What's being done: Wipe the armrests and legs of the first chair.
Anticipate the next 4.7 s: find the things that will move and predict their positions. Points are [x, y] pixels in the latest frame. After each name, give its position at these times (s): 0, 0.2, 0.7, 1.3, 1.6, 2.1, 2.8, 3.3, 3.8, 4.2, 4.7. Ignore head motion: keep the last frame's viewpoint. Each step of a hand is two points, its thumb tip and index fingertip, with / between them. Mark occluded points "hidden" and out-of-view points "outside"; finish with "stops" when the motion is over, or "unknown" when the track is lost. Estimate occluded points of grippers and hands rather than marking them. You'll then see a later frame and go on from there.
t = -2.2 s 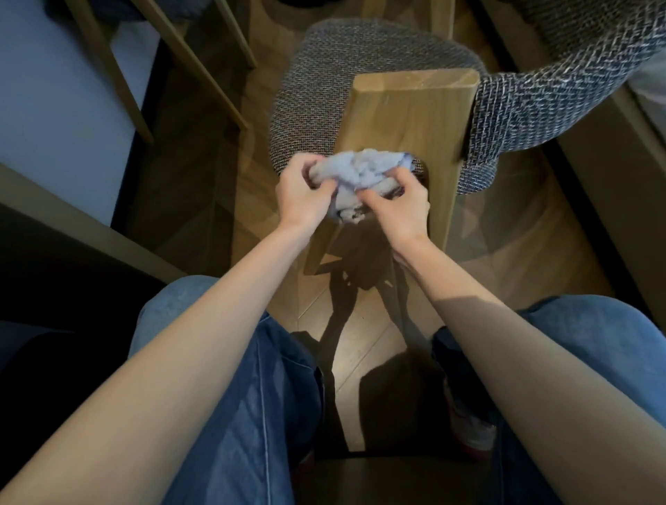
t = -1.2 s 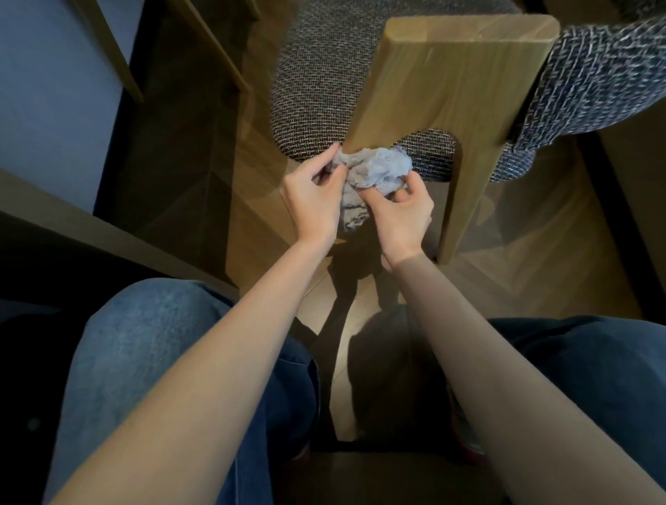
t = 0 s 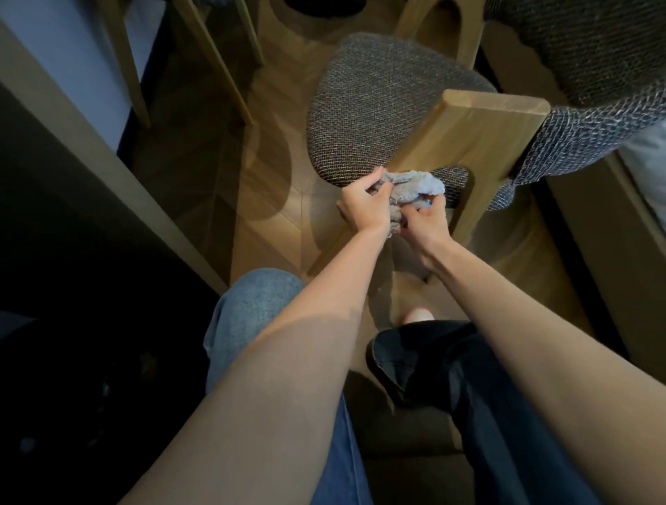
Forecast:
light grey cleaning cloth: [409, 192] [399, 201] [360, 242] [335, 265] [341, 262] [398, 228] [475, 228] [458, 257] [445, 274] [463, 252] [491, 220]
left hand: [385, 185]/[375, 170] [372, 199]/[365, 187] [344, 237]/[336, 226] [325, 257]/[318, 250] [328, 252]/[323, 249] [385, 221]/[365, 221] [454, 231]/[439, 222] [443, 259]/[448, 254] [441, 270]/[438, 267] [458, 251]/[458, 243] [489, 201]/[473, 191]
right hand: [399, 205]/[416, 192] [392, 213]/[408, 203] [361, 250]/[365, 236] [339, 263]/[340, 257] [345, 259]/[344, 249] [404, 218]/[404, 212] [479, 227]/[480, 223] [459, 256]/[458, 250] [449, 277]/[445, 268] [466, 240]/[468, 235] [501, 200]/[503, 206]

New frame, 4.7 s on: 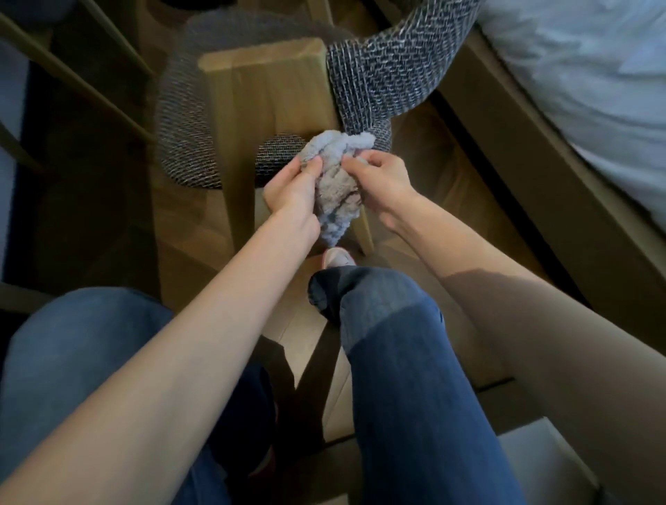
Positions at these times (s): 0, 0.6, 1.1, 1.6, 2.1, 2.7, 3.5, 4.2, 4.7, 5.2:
light grey cleaning cloth: [336, 182] [345, 220] [344, 157] outside outside outside outside outside outside outside
left hand: [322, 164]/[312, 157] [291, 170]/[283, 166] [296, 102]/[295, 116] outside outside outside outside outside outside outside
right hand: [337, 159]/[343, 165] [359, 164]/[374, 147] [347, 76]/[339, 87] outside outside outside outside outside outside outside

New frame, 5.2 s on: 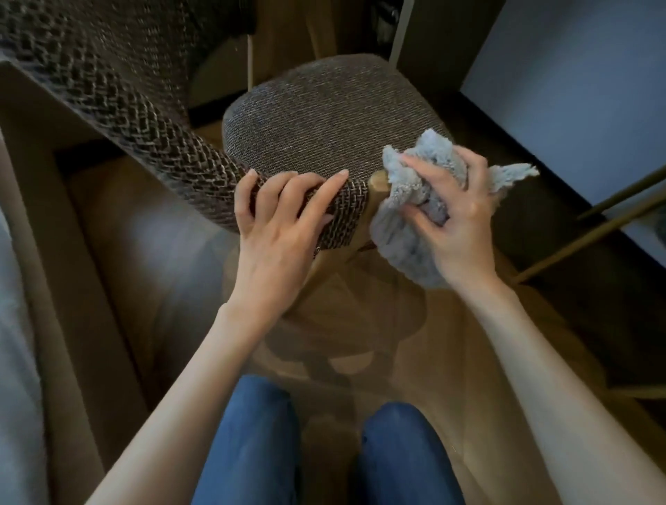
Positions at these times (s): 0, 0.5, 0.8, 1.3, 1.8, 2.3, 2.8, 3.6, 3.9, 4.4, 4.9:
light grey cleaning cloth: [425, 203] [419, 232] [413, 264] [375, 315] [359, 343] [389, 321] [380, 323] [366, 347] [361, 344] [381, 330] [469, 284]
left hand: [318, 202]/[330, 165] [335, 238]/[347, 201] [393, 293]/[369, 238] [365, 308]/[355, 286] [363, 324]/[356, 303] [352, 311]/[351, 295] [367, 319]/[369, 309] [349, 319]/[354, 306] [350, 321]/[337, 304] [350, 311]/[347, 297] [336, 237]/[344, 197]
right hand: [403, 198]/[406, 154] [400, 205]/[418, 163] [407, 273]/[399, 241] [389, 321]/[421, 272] [380, 337]/[380, 301] [424, 295]/[436, 294] [435, 268]/[437, 267] [399, 345]/[420, 290] [389, 346]/[436, 289] [409, 317]/[403, 311] [475, 273]/[500, 274]

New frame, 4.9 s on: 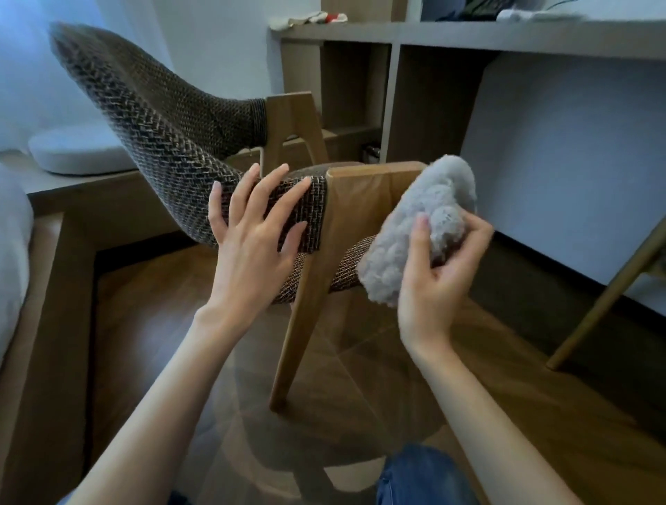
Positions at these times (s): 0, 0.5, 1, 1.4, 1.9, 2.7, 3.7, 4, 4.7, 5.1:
light grey cleaning cloth: [416, 229] [383, 184] [334, 247] [311, 293] [299, 332] [299, 332] [290, 369] [316, 315] [395, 245] [409, 265]
left hand: [298, 223]/[302, 180] [279, 226]/[285, 179] [273, 237]/[283, 186] [262, 246]/[281, 200] [249, 280]/[255, 269] [289, 336]/[289, 325] [281, 381]/[280, 366] [312, 321]/[295, 291] [379, 260]/[373, 247] [418, 277]/[395, 258]
right hand: [419, 216]/[440, 208] [360, 185]/[378, 153] [333, 248]/[342, 229] [301, 301]/[301, 285] [289, 341]/[288, 316] [305, 337]/[321, 318] [297, 367]/[301, 352] [335, 313]/[334, 305] [403, 256]/[415, 239] [418, 264]/[430, 247]

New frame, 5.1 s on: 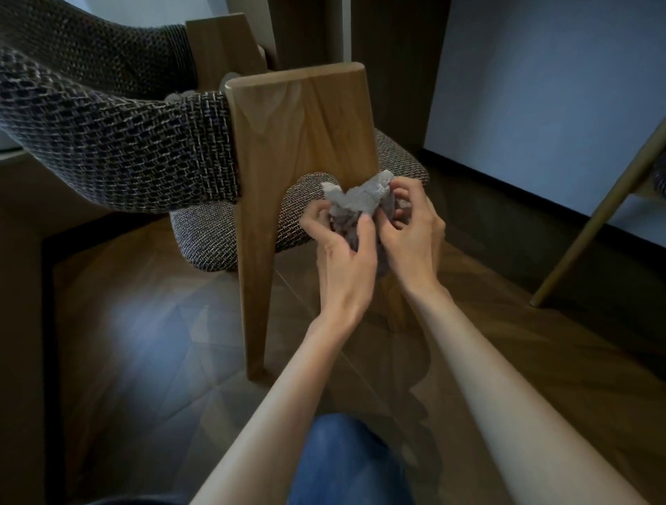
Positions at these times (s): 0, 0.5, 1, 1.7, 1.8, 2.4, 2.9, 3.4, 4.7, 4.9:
light grey cleaning cloth: [360, 205] [363, 211] [375, 243] [393, 319] [393, 317] [364, 173] [257, 113] [207, 143] [222, 98] [292, 90]
left hand: [369, 217]/[339, 197] [347, 214]/[341, 206] [369, 254]/[355, 242] [386, 319]/[378, 312] [386, 317]/[379, 309] [348, 188]/[333, 183] [212, 135]/[184, 108] [159, 183]/[135, 154] [164, 46]/[183, 5] [248, 36]/outside
right hand: [373, 204]/[386, 182] [378, 215]/[389, 192] [388, 252]/[398, 230] [403, 324]/[405, 311] [404, 320]/[406, 306] [373, 173]/[380, 151] [251, 122]/[242, 65] [196, 158]/[190, 138] [231, 73]/[234, 49] [314, 59]/[310, 36]

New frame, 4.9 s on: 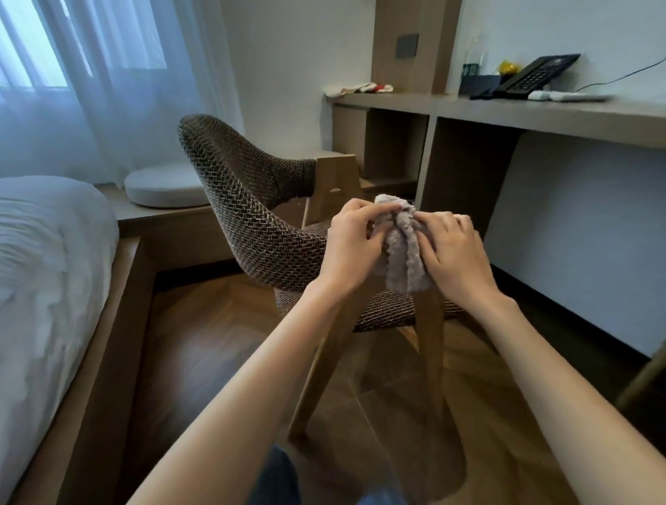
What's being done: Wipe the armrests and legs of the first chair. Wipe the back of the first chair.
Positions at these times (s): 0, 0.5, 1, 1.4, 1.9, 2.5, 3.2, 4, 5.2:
light grey cleaning cloth: [401, 245] [293, 236] [250, 200] [210, 164] outside [71, 48] [149, 87] [153, 140] [131, 146]
left hand: [386, 220]/[397, 199] [273, 204]/[287, 189] [230, 169]/[236, 150] [195, 139]/[208, 117] outside [163, 35]/[173, 48] [182, 87]/[225, 109] [181, 111]/[210, 108] [153, 124]/[156, 113]
right hand: [417, 230]/[415, 213] [292, 226]/[293, 218] [253, 185]/[254, 181] [209, 136]/[221, 152] outside [189, 31]/[185, 32] [190, 100]/[206, 114] [183, 124]/[205, 123] [134, 139]/[157, 131]

